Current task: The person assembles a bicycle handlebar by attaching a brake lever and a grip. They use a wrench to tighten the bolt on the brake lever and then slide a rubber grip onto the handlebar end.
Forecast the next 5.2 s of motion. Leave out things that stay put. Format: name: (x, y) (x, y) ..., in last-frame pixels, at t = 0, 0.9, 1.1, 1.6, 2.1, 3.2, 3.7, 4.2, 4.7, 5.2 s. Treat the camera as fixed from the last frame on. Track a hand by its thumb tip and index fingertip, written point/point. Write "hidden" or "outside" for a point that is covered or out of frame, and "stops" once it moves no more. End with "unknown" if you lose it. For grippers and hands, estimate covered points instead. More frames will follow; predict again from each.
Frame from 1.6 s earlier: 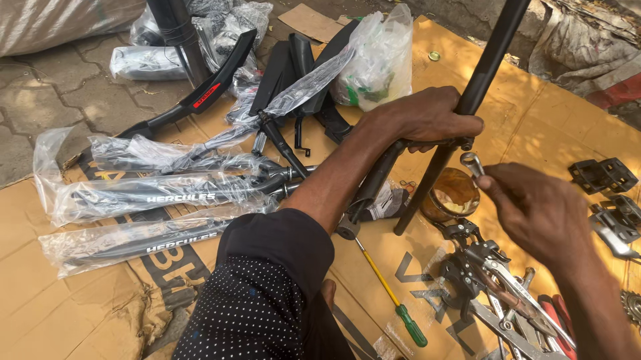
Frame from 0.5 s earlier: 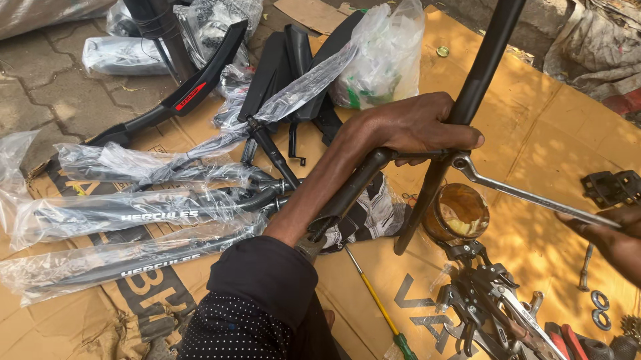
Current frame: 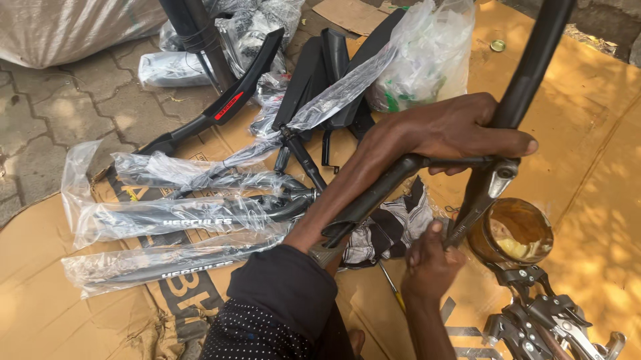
black handlebar with stem: (493, 145) (508, 154) (519, 160) (517, 168) (483, 151) (448, 147) (471, 158) (487, 156) (462, 151) (453, 138)
silver offset ring wrench: (471, 215) (626, 234) outside (634, 194) (612, 169) (430, 210) (461, 235) (619, 211) (576, 199) (462, 217)
left hand: (525, 144)/(478, 167) (531, 161)/(496, 172) (547, 171)/(509, 182) (551, 179)/(503, 186) (516, 154)/(459, 168) (479, 139)/(442, 165) (500, 156)/(460, 176) (517, 168)/(474, 178) (489, 154)/(437, 173) (483, 133)/(440, 160)
right hand: (438, 219)/(427, 247) (546, 220)/(553, 212) (580, 198)/(562, 191) (605, 182)/(631, 177) (640, 209)/outside (396, 220)/(390, 245) (460, 220)/(448, 213) (536, 217)/(565, 216) (606, 221)/(624, 224) (451, 232)/(446, 262)

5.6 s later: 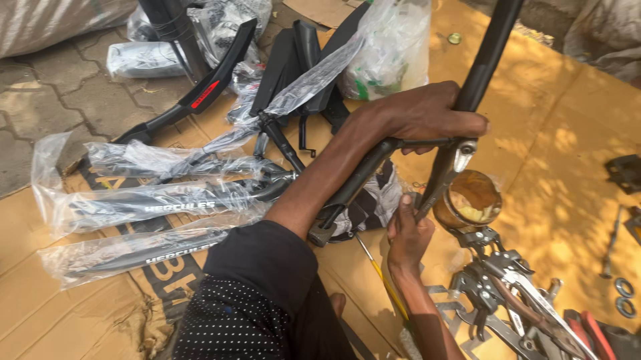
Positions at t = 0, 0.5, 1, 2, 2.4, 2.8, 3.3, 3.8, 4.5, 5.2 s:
black handlebar with stem: (459, 128) (479, 195) (469, 188) (476, 108) (494, 170) (414, 185) (250, 17) (217, 87) (214, 142) (210, 144)
silver offset ring wrench: (433, 195) (518, 289) (598, 201) (557, 167) (571, 212) (523, 359) (462, 335) (446, 334) (447, 334) (478, 350)
left hand: (481, 127)/(447, 146) (485, 140)/(460, 155) (490, 143)/(456, 157) (469, 129)/(439, 145) (477, 136)/(437, 151) (419, 128)/(397, 139) outside/(271, 1) (202, 70)/(233, 74) (282, 121)/(243, 141) (294, 153)/(273, 141)
right hand: (406, 197)/(396, 224) (467, 215)/(465, 205) (512, 182)/(538, 177) (575, 195)/(606, 214) (563, 223)/(589, 227) (529, 302)/(554, 313) (465, 335)/(474, 359) (451, 345)/(458, 342) (455, 328)/(464, 341) (554, 357)/(556, 347)

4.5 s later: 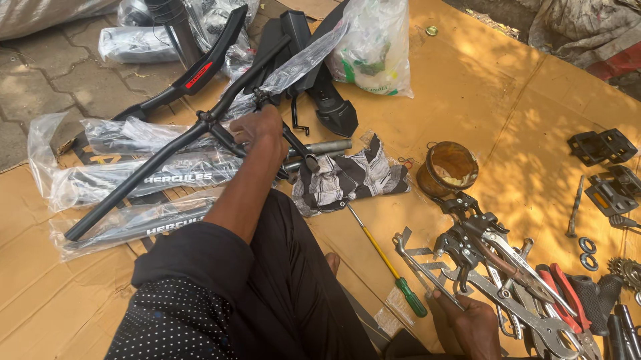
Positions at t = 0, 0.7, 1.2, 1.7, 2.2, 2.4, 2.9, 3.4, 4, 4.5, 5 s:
silver offset ring wrench: (431, 276) (450, 261) stops
black brake lever: (459, 206) (459, 206) (472, 206) (404, 201) (465, 193) (457, 200) (455, 200) (433, 194) (420, 178) (411, 159) (416, 176)
black brake lever: (481, 226) (481, 226) (481, 226) (481, 226) (481, 226) (448, 235) (452, 238) (436, 234) (425, 227) (419, 228) (419, 228)
left hand: (269, 107)/(231, 127) (281, 140)/(260, 128) (357, 143)/(350, 137) (413, 207)/(405, 194) (459, 181)/(466, 183) (461, 196)/(471, 202) (456, 206)/(412, 189) (448, 206)/(428, 186) (441, 179)/(429, 177) (424, 161)/(423, 164) (418, 166)/(421, 171)
right hand: (436, 292)/(444, 305) (521, 305)/(522, 298) (474, 216)/(485, 213) (397, 246)/(400, 234) (469, 219)/(456, 218) (475, 230)/(460, 224) (453, 240)/(465, 234) (421, 249)/(439, 229) (480, 289)/(490, 274) (479, 290)/(487, 267) (483, 288)/(491, 280)

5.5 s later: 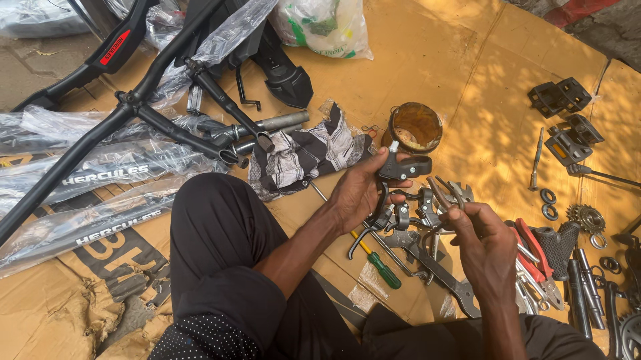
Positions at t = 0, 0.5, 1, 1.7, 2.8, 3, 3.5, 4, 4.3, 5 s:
black brake lever: (399, 168) (415, 184) (424, 187) (439, 190) (422, 191) (421, 192) (396, 211) (379, 217) (343, 183) (343, 183)
black brake lever: (379, 218) (379, 218) (379, 218) (379, 218) (379, 218) (379, 218) (379, 218) (379, 218) (379, 218) (414, 201)
L-shaped hex key: (448, 211) (437, 196) (430, 222) (448, 206) (438, 207) (441, 208) (418, 220) (441, 219) (419, 230) (443, 245)
left hand: (380, 150)/(406, 158) (402, 173)/(415, 173) (415, 184)/(425, 175) (434, 190)/(438, 180) (414, 176)/(420, 186) (420, 170)/(421, 191) (421, 197)/(397, 198) (396, 192)/(385, 191) (360, 164)/(361, 149) (409, 206)/(403, 189)
right hand: (458, 208)/(453, 210) (440, 196)/(426, 201) (449, 203)/(437, 208) (453, 206)/(444, 204) (434, 223)/(442, 217) (437, 217)/(443, 208) (416, 235)/(410, 219) (436, 220)/(439, 212) (423, 234)/(423, 225) (457, 226)/(450, 220)

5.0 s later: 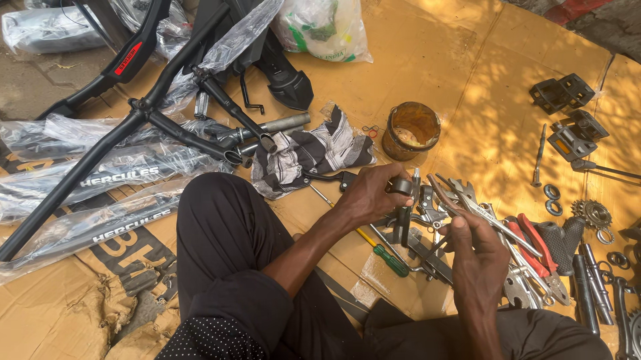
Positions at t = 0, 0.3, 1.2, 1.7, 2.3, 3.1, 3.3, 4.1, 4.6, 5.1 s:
black brake lever: (406, 192) (413, 197) (423, 210) (424, 205) (422, 207) (332, 149) stops
black brake lever: (429, 207) (429, 207) (429, 207) (429, 207) (429, 207) (429, 207) (429, 207) (432, 188) (404, 189) (416, 193)
black brake lever: hidden hidden hidden hidden hidden (397, 207) (403, 206) (423, 229) (404, 230) (409, 236)
L-shaped hex key: (443, 240) (430, 239) (431, 263) (467, 182) (440, 218) (465, 247) (460, 250) (445, 249) (434, 220) (438, 239)
left hand: (409, 203)/(403, 186) (415, 210)/(418, 192) (427, 221)/(431, 205) (433, 195)/(440, 205) (431, 185)/(430, 198) (358, 192)/(357, 199) (400, 227)/(408, 211) (407, 203)/(411, 209) (421, 187)/(420, 201) (426, 212)/(413, 193)
right hand: (455, 220)/(450, 215) (437, 212)/(431, 209) (439, 218)/(430, 219) (448, 217)/(465, 194) (437, 228)/(442, 216) (471, 228)/(477, 213) (465, 230)/(467, 217) (448, 220)/(439, 215) (437, 228)/(425, 216) (441, 214)/(440, 210)

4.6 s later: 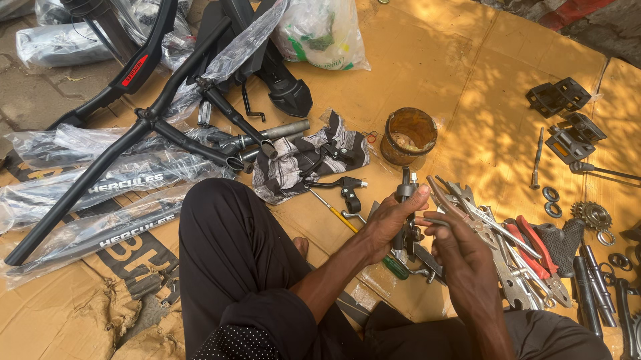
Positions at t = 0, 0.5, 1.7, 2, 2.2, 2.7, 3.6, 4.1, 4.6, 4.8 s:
black brake lever: (406, 192) (418, 196) (436, 203) (436, 204) (434, 200) (442, 193) (405, 168) (428, 180) (426, 171) (434, 180)
black brake lever: (407, 232) (411, 238) (411, 238) (411, 238) (411, 238) (411, 238) (399, 211) (424, 218) (414, 207) (418, 212)
L-shaped hex key: (436, 222) (439, 241) (446, 218) (450, 216) (488, 185) (464, 206) (469, 202) (470, 216) (454, 247) (441, 223)
left hand: (422, 189)/(423, 204) (428, 215)/(415, 196) (434, 223)/(421, 204) (429, 228)/(419, 210) (435, 204)/(424, 214) (434, 192)/(427, 190) (406, 164)/(405, 166) (423, 198)/(426, 212) (424, 217)/(412, 212) (426, 222)/(419, 215)
right hand: (439, 230)/(426, 219) (442, 216)/(442, 212) (441, 222)/(449, 212) (455, 220)/(451, 211) (458, 218)/(484, 201) (467, 215)/(456, 209) (472, 209)/(467, 203) (451, 216)/(444, 212) (455, 219)/(450, 215) (444, 219)/(443, 215)

